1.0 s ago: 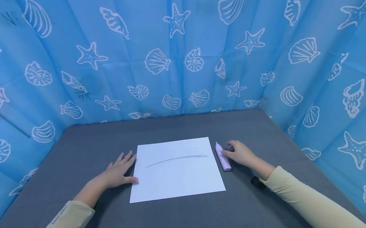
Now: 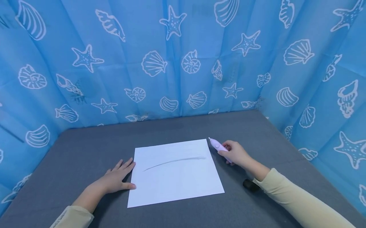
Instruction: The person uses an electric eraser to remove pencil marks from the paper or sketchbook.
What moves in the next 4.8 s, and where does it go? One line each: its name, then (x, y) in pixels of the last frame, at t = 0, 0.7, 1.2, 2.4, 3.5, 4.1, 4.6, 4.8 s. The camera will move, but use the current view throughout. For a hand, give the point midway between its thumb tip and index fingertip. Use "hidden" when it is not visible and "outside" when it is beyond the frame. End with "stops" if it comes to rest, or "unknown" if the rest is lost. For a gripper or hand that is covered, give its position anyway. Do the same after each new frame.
lilac electric eraser: (221, 149) (223, 139) (223, 141) (221, 144) stops
right hand: (223, 150) (228, 137) (226, 136) (215, 151) stops

